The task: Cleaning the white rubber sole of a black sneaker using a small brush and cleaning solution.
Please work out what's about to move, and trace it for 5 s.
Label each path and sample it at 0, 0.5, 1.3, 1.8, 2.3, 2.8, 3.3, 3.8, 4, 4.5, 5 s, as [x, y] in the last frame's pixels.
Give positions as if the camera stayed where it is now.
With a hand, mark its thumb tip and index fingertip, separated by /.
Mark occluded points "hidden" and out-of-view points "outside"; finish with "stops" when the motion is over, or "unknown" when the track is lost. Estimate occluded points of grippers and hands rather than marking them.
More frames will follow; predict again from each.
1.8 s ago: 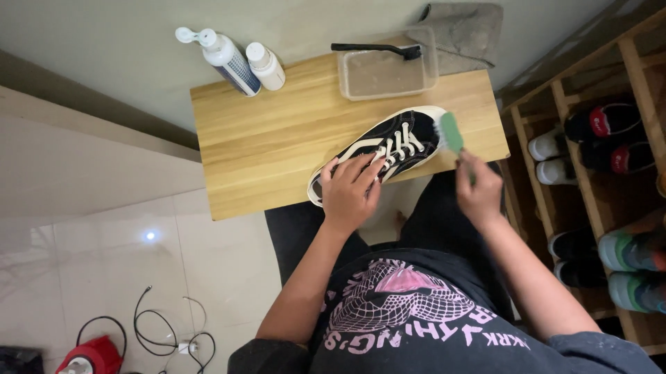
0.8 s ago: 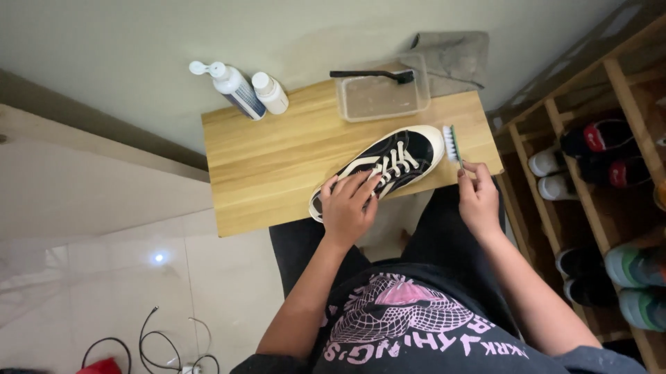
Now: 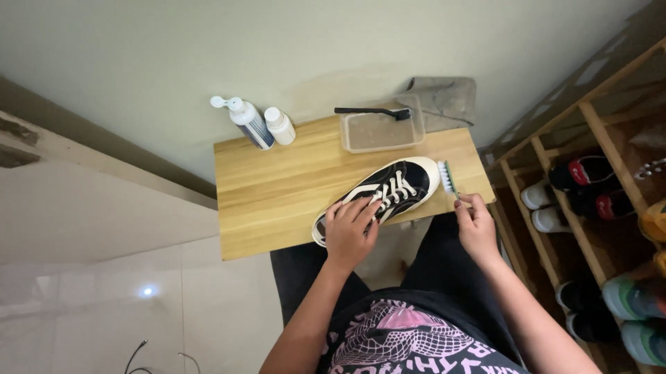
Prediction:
green brush with white bristles: [450, 183] [446, 178] [440, 180] [439, 183] [440, 180] [438, 194] [439, 193] [439, 190] [439, 189] [438, 189] [437, 184]
right hand: [460, 205]/[456, 198] [453, 199]/[452, 192] [448, 200]/[444, 191] [445, 204]/[443, 194] [446, 200]/[443, 191] [442, 215]/[441, 206] [445, 213]/[442, 203] stops

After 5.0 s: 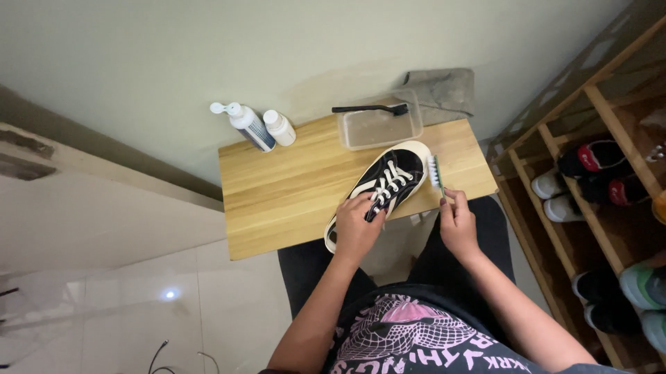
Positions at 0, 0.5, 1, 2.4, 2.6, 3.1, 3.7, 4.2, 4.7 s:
green brush with white bristles: [437, 179] [444, 178] [443, 172] [444, 171] [441, 169] [428, 168] [421, 171] [425, 167] [441, 163]
right hand: [444, 203]/[442, 193] [453, 197]/[447, 186] [454, 196]/[449, 186] [454, 194]/[451, 183] [448, 192]/[445, 182] [436, 192]/[434, 190] [431, 194]/[433, 198] [436, 190]/[436, 191] [449, 184]/[447, 177]

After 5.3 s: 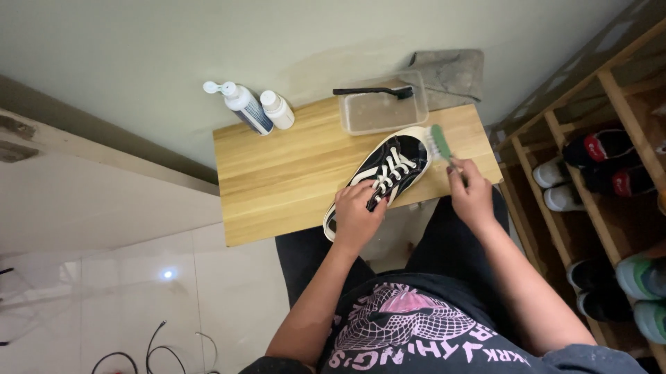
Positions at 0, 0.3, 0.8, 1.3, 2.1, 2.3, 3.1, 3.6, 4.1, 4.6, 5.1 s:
right hand: [447, 170]/[446, 162] [452, 168]/[451, 157] [462, 162]/[457, 151] [456, 169]/[451, 162] [451, 171]/[447, 163] [457, 166]/[454, 156] [449, 166]/[447, 158] [457, 168]/[455, 160] [449, 169]/[448, 162] [456, 166]/[455, 159] [458, 164]/[456, 155]

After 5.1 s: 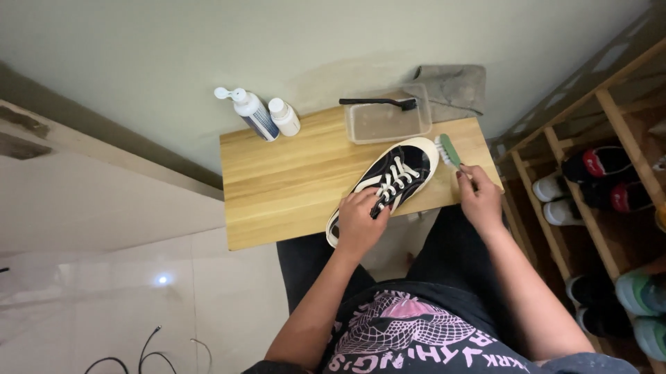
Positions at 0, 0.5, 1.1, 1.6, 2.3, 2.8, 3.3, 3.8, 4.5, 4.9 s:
right hand: [460, 174]/[458, 166] [448, 176]/[447, 170] [463, 178]/[459, 171] [459, 183]/[455, 176] [456, 188]/[453, 179] [459, 185]/[457, 177] [464, 184]/[459, 175] stops

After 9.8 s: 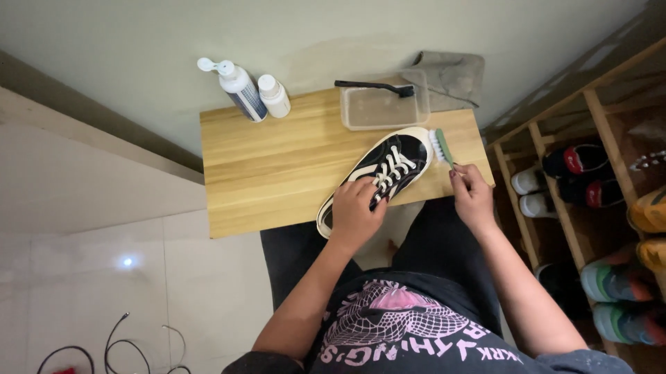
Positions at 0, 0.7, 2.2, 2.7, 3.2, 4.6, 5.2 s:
green brush with white bristles: [444, 153] [446, 159] [438, 164] [441, 156] [447, 151] [441, 174] [452, 170]
right hand: [455, 174]/[454, 168] [455, 181]/[451, 176] [439, 187]/[438, 183] [447, 181]/[446, 173] [455, 171]/[451, 162] [450, 193]/[450, 191] [466, 182]/[467, 185]

